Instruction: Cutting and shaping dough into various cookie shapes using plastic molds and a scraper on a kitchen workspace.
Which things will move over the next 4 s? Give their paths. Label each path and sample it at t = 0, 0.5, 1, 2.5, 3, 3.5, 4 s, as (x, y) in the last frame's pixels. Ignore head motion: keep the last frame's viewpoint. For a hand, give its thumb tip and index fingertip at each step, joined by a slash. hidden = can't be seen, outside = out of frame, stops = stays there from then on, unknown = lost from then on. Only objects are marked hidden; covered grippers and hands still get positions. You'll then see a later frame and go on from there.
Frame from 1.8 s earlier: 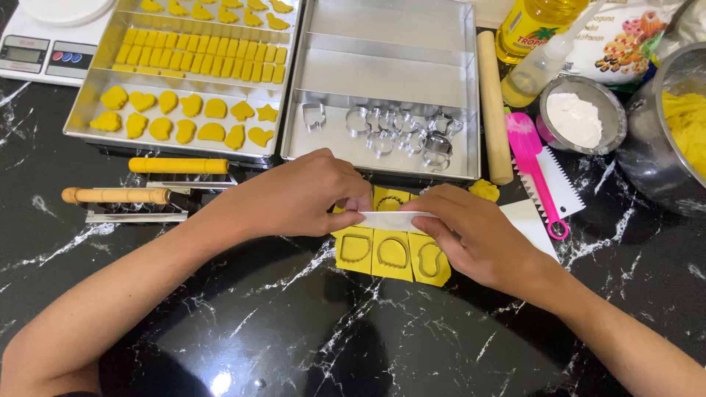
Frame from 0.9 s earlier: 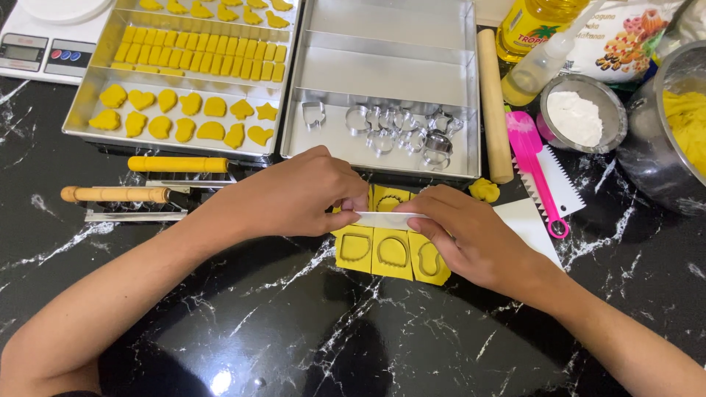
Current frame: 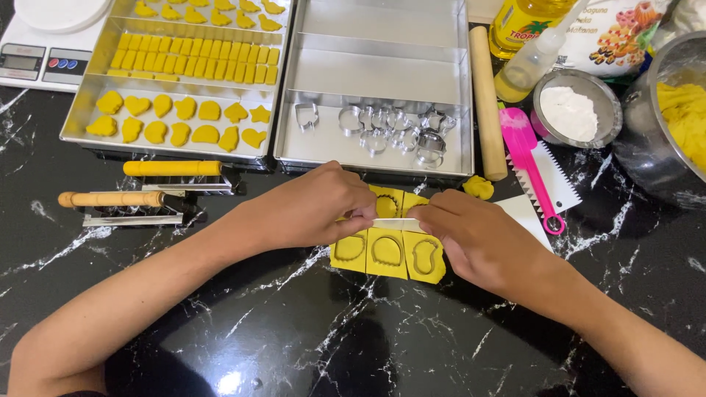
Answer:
rounded white plastic scraper: (399, 224) (417, 226) (463, 232) (426, 241) (421, 245) stops
left hand: (365, 227)/(355, 224) (383, 228)/(372, 227) (428, 230)/(417, 226) (379, 239)/(383, 221) (378, 237)/(381, 217) (380, 237)/(382, 215) (377, 228)/(380, 210)
right hand: (440, 238)/(414, 215) (460, 239)/(432, 217) (504, 245)/(478, 222) (434, 222)/(423, 206) (429, 228)/(423, 218) (425, 230)/(420, 224) (428, 229)/(424, 229)

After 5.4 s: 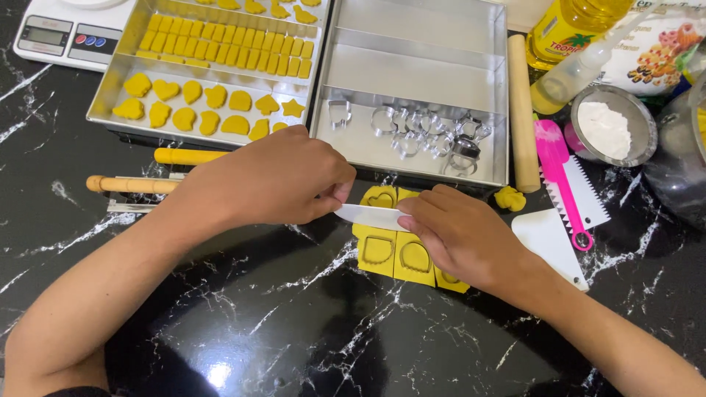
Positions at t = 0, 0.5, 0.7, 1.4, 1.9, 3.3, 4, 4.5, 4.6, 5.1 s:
rounded white plastic scraper: (375, 217) (367, 216) (380, 218) (453, 230) (462, 229) (481, 236) (499, 238) (578, 231) (579, 237) (559, 255)
left hand: (330, 198)/(326, 199) (321, 197)/(317, 199) (338, 202)/(329, 205) (395, 218)/(384, 217) (395, 216)/(384, 212) (402, 227)/(403, 207) (405, 224)/(404, 210) (415, 224)/(417, 213) (419, 220)/(420, 208) (417, 212)/(421, 200)
right hand: (405, 225)/(403, 210) (398, 224)/(388, 209) (418, 231)/(403, 213) (488, 247)/(463, 223) (481, 242)/(470, 223) (506, 250)/(486, 228) (521, 252)/(506, 236) (585, 230)/(577, 218) (580, 230)/(576, 219) (554, 239)/(555, 226)

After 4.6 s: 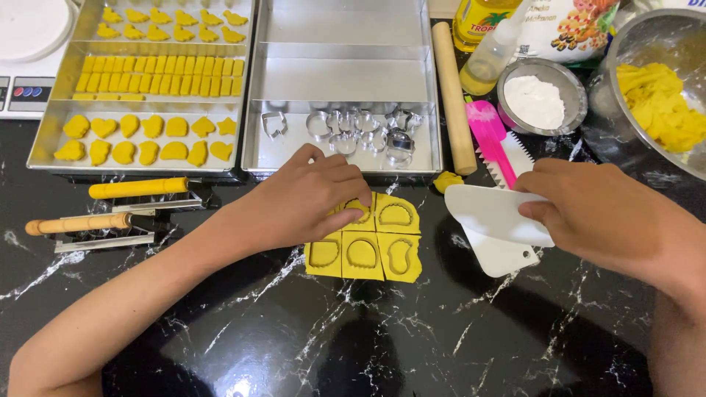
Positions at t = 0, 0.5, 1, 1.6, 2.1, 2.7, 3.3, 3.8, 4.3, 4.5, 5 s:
rounded white plastic scraper: (499, 214) (488, 234) (477, 237) stops
left hand: (358, 218)/(358, 206) (356, 211)/(360, 198) (353, 198)/(335, 188) (320, 193)/(326, 184) (316, 218)/(318, 202) (322, 232)/(321, 202) (322, 230)/(317, 206) (323, 229)/(318, 208) (324, 230)/(317, 211) (323, 227)/(313, 196) (311, 208)/(310, 201)
right hand: (521, 206)/(520, 195) (502, 218)/(505, 205) (470, 193)/(469, 181) (405, 189)/(396, 175) (355, 196)/(350, 195) (349, 196)/(335, 192) (343, 199)/(333, 192) (352, 199)/(348, 196) (342, 190)/(344, 188) (338, 192)/(339, 191) (331, 225)/(330, 196)

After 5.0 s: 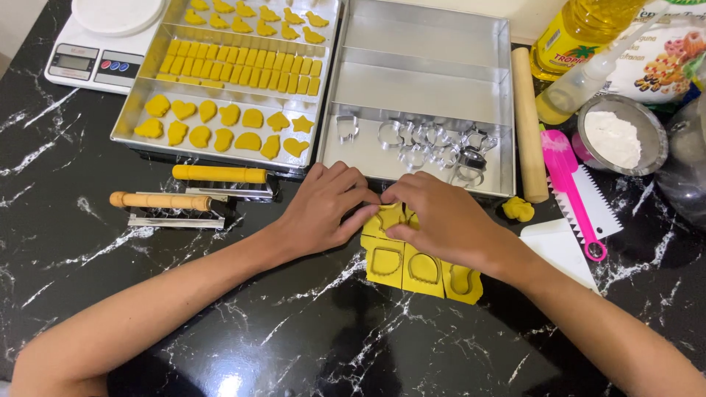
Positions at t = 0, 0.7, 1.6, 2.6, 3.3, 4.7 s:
small lump of yellow dough scraps: (517, 208) (517, 208) (517, 208) (517, 208) (517, 208) (455, 181)
yellow dough square with heart-like cutout: (385, 219) (382, 221) (384, 210) (514, 216) (508, 216) hidden
left hand: (372, 213)/(372, 205) (377, 207)/(371, 209) (376, 189)/(378, 199) (490, 218)/(474, 213) (482, 203)/(474, 185) (474, 150)/(447, 189)
right hand: (390, 233)/(391, 203) (391, 233)/(395, 209) (405, 209)/(403, 201) (523, 218)/(522, 203) (511, 225)/(525, 209) (523, 196)/(529, 209)

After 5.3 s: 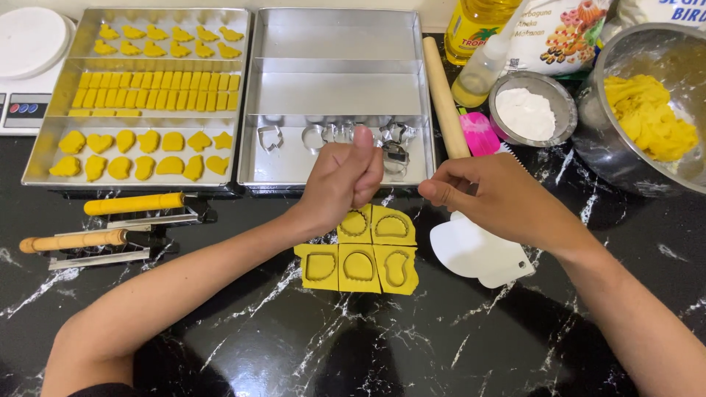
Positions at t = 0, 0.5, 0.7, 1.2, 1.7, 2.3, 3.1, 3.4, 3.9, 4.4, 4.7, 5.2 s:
small lump of yellow dough scraps: (392, 178) (412, 180) (436, 184) hidden hidden hidden (432, 231) stops
left hand: (360, 131)/(352, 188) (416, 195)/(433, 141) (414, 201)/(435, 132) (353, 218)/(361, 210) (338, 232)/(331, 220) (341, 238)/(343, 215) (343, 235)/(341, 218) (345, 234)/(339, 221) (345, 225)/(341, 197) (339, 213)/(337, 207) (337, 212)/(331, 207) (343, 226)/(339, 221)
right hand: (422, 189)/(436, 201) (426, 173)/(400, 165) (435, 183)/(421, 179) (456, 218)/(438, 210) (385, 219)/(376, 210) (373, 214)/(368, 207) (365, 205)/(362, 194) (365, 200)/(360, 187) (362, 215)/(356, 192) (351, 237)/(351, 192) (353, 234)/(350, 187) (355, 233)/(351, 186)

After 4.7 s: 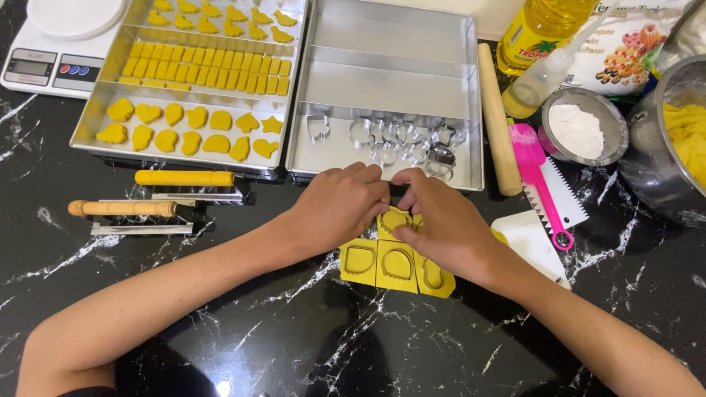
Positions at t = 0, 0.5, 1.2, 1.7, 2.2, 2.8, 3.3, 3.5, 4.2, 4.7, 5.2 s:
small lump of yellow dough scraps: (499, 236) (499, 236) (499, 236) (499, 236) (499, 236) (499, 236) (499, 236) (499, 236) (495, 236) (524, 211) (524, 195)
yellow dough square with scalloped round cutout: (394, 223) (396, 226) (397, 224) (403, 227) (435, 235) (463, 227) (504, 226) (496, 235) (479, 235) (508, 210) (505, 192)
left hand: (381, 210)/(376, 204) (388, 224)/(383, 219) (387, 220)/(388, 217) (380, 215)/(404, 213) (388, 229)/(410, 208) (384, 229)/(403, 218) (382, 232)/(405, 212) (380, 227)/(403, 199) (384, 221)/(393, 207) (384, 215)/(390, 201) (379, 222)/(390, 199)
right hand: (397, 233)/(398, 186) (397, 232)/(399, 185) (404, 227)/(407, 212) (416, 241)/(413, 228) (453, 253)/(440, 234) (486, 238)/(468, 218) (507, 235)/(512, 228) (484, 228)/(500, 227) (482, 263)/(469, 225) (507, 227)/(480, 212) (522, 173)/(494, 189)

